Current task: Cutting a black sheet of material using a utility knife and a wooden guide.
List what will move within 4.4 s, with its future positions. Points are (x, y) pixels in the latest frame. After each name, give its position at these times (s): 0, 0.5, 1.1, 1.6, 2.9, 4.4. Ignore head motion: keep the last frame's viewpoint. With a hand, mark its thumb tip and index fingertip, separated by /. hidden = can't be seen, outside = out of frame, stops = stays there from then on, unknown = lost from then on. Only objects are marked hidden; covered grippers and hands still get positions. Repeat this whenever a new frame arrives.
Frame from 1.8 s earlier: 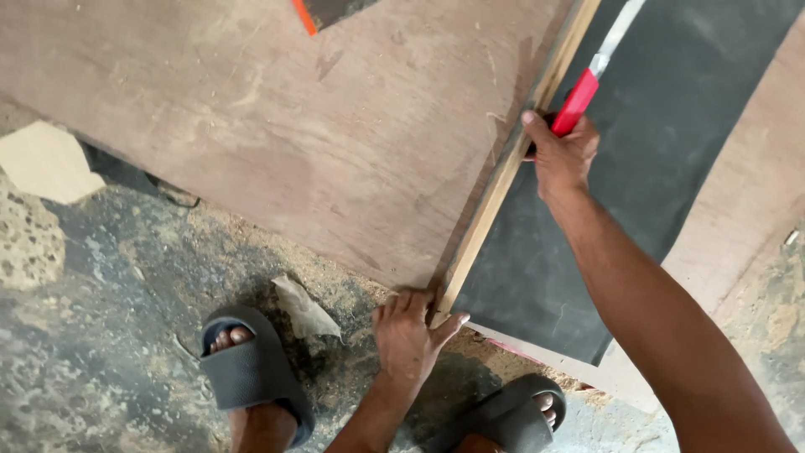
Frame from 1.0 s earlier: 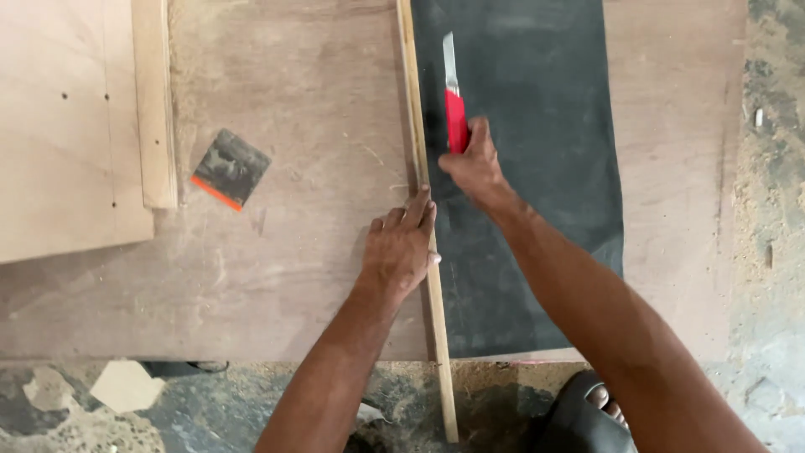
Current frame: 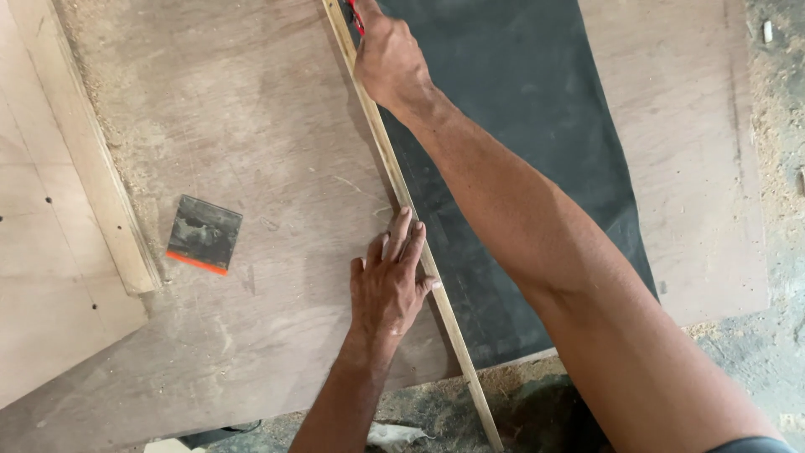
red utility knife: (355, 13) (370, 61) (414, 181) (456, 266) (521, 445) (530, 383)
long wooden guide strip: (400, 189) (401, 193) (408, 208) (416, 217) (422, 217) (415, 216)
left hand: (436, 286)/(419, 227) (437, 289)/(422, 229) (443, 303)/(423, 239) (447, 304)/(430, 242) (446, 299)/(432, 240) (446, 267)/(415, 248)
right hand: (370, 39)/outside (387, 90)/(372, 53) (435, 220)/(430, 186) (477, 306)/(473, 276) outside (477, 440)/(496, 380)

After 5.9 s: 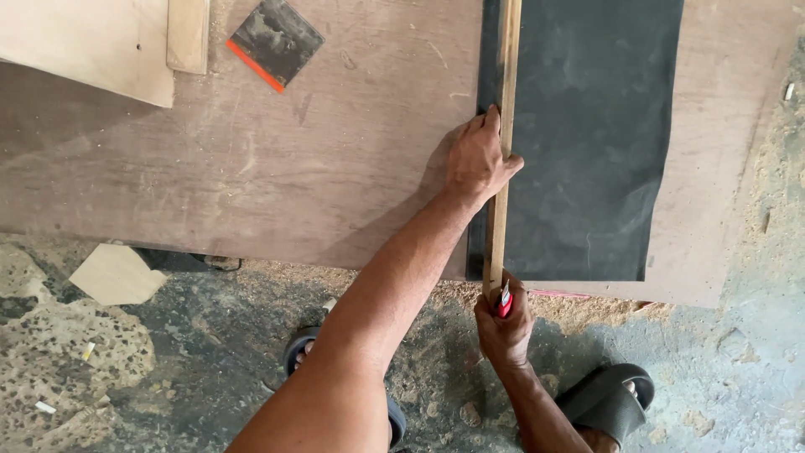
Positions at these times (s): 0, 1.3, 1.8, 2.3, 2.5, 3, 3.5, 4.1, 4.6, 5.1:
red utility knife: (504, 302) (517, 306) (522, 302) (519, 300) (517, 300) (520, 294) outside outside outside outside
long wooden guide strip: (507, 107) (513, 121) (513, 151) (514, 153) (517, 150) (522, 101) (518, 60) (521, 39) (522, 35) (517, 46)
left hand: (518, 160)/(490, 104) (518, 127)/(502, 107) (522, 117)/(511, 124) (521, 113)/(512, 117) (521, 111)/(513, 123) (525, 129)/(528, 72) (518, 150)/(524, 87) (526, 146)/(526, 84) (524, 142)/(526, 79) (514, 147)/(517, 74)
right hand: (485, 297)/(501, 272) (487, 299)/(508, 276) (488, 292)/(512, 266) (486, 287)/(510, 265) (488, 286)/(512, 262) (490, 283)/(513, 262) (582, 52)/(597, 19) outside outside (546, 49)/(548, 12)

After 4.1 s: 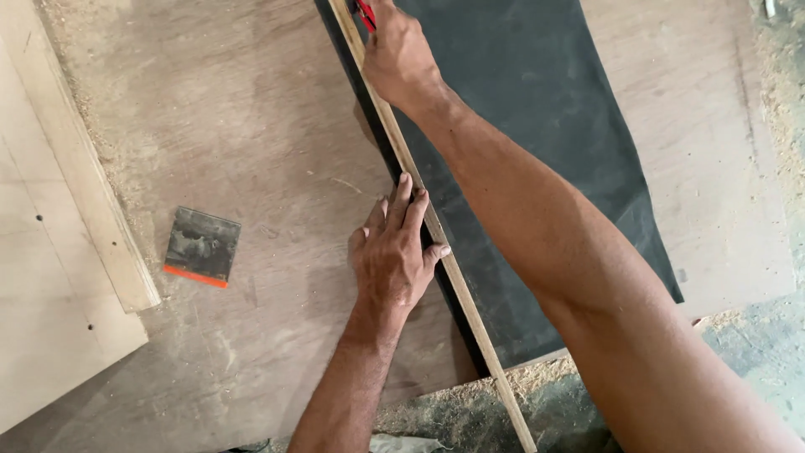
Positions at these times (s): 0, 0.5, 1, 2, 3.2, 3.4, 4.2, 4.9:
red utility knife: (365, 11) (369, 23) (398, 114) (494, 355) (462, 395) (468, 402) (464, 393) (461, 399)
long wooden guide strip: (401, 151) (400, 149) (397, 163) (420, 202) (401, 193) stops
left hand: (446, 253)/(422, 194) (442, 250)/(420, 190) (434, 256)/(407, 189) (436, 253)/(415, 190) (428, 248)/(384, 191) (431, 252)/(386, 192) stops
right hand: (377, 36)/outside (381, 40)/(377, 31) (428, 157)/(412, 126) (524, 412)/(512, 382) (460, 392)/(468, 372) stops

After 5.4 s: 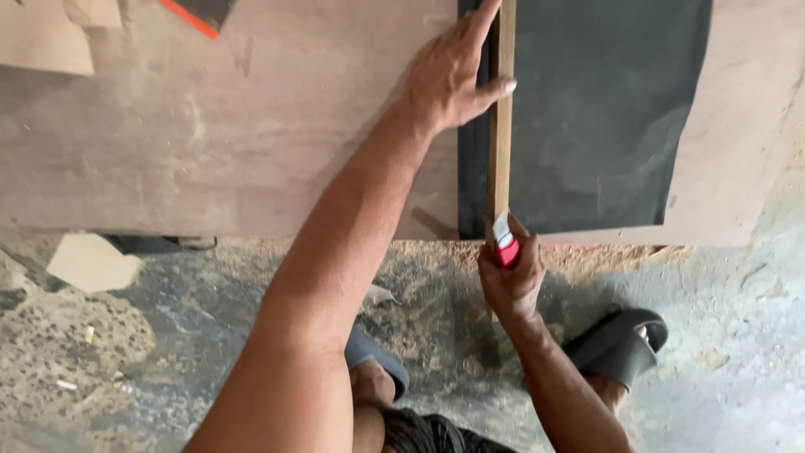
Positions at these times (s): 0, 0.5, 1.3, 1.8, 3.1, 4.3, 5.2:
red utility knife: (507, 249) (526, 245) (523, 240) (521, 239) (603, 58) hidden (528, 61)
long wooden guide strip: (506, 31) (508, 97) (505, 91) (505, 90) outside outside outside
left hand: (509, 85)/outside (519, 73)/(493, 56) (519, 67)/(491, 59) (518, 70)/(490, 58) (501, 80)/outside (507, 69)/outside (493, 74)/outside
right hand: (490, 248)/(512, 220) (489, 241)/(515, 217) (487, 238)/(512, 212) (487, 238)/(512, 213) (578, 130)/(584, 94) outside (544, 125)/(538, 87)

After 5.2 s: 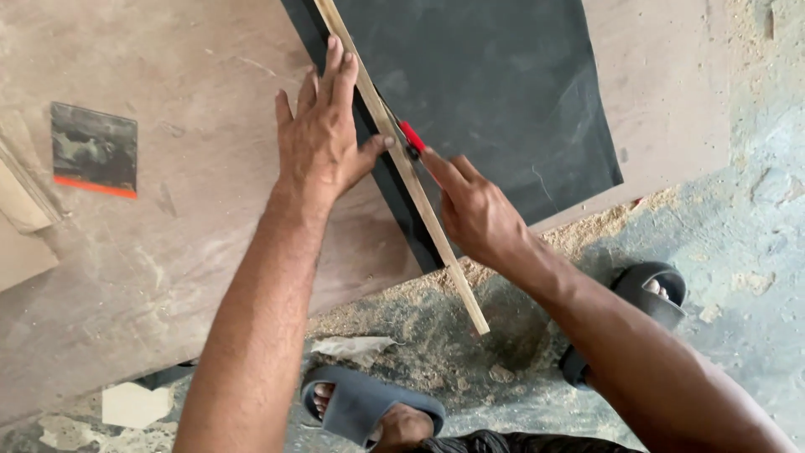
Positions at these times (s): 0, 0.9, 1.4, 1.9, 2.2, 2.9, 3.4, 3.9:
red utility knife: (407, 132) (532, 341) (419, 293) (427, 294) (430, 296) (447, 290) (460, 286) (456, 282)
long wooden guide strip: (340, 31) (370, 89) (328, 68) (330, 66) (335, 72) (357, 107) (385, 151) (385, 147)
left hand: (388, 146)/(348, 54) (391, 144)/(353, 52) (385, 138)/(314, 72) (389, 141)/(319, 68) (390, 145)/(322, 73) (395, 135)/(335, 64) (391, 125)/(374, 132) (391, 121)/(375, 125)
right hand: (448, 183)/(427, 152) (565, 394)/(555, 354) (424, 290)/(428, 257) (426, 295)/(434, 288) (425, 297)/(436, 291) (425, 296)/(443, 274) (424, 293)/(442, 265) (421, 289)/(437, 260)

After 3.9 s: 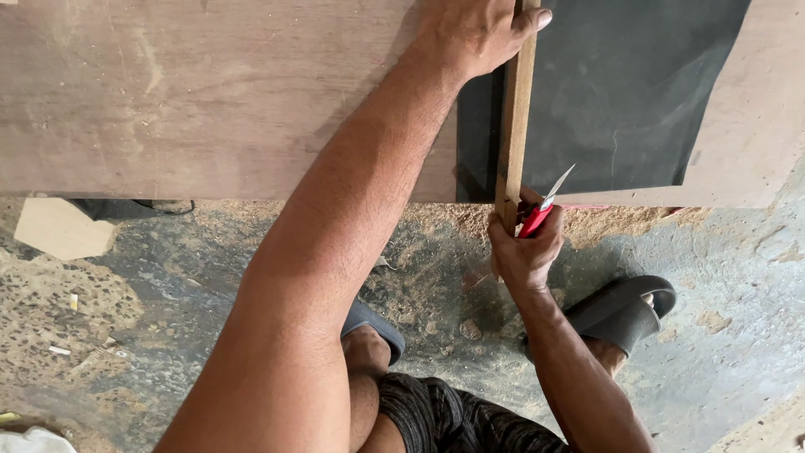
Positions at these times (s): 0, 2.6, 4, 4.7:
red utility knife: (537, 216) outside (574, 265) (597, 229)
long wooden guide strip: (526, 44) outside outside outside
left hand: (548, 14)/(523, 14) (514, 1)/outside (504, 13)/outside (563, 42)/outside
right hand: (495, 214)/(524, 189) outside (603, 331)/(603, 294) (563, 247)/(587, 238)

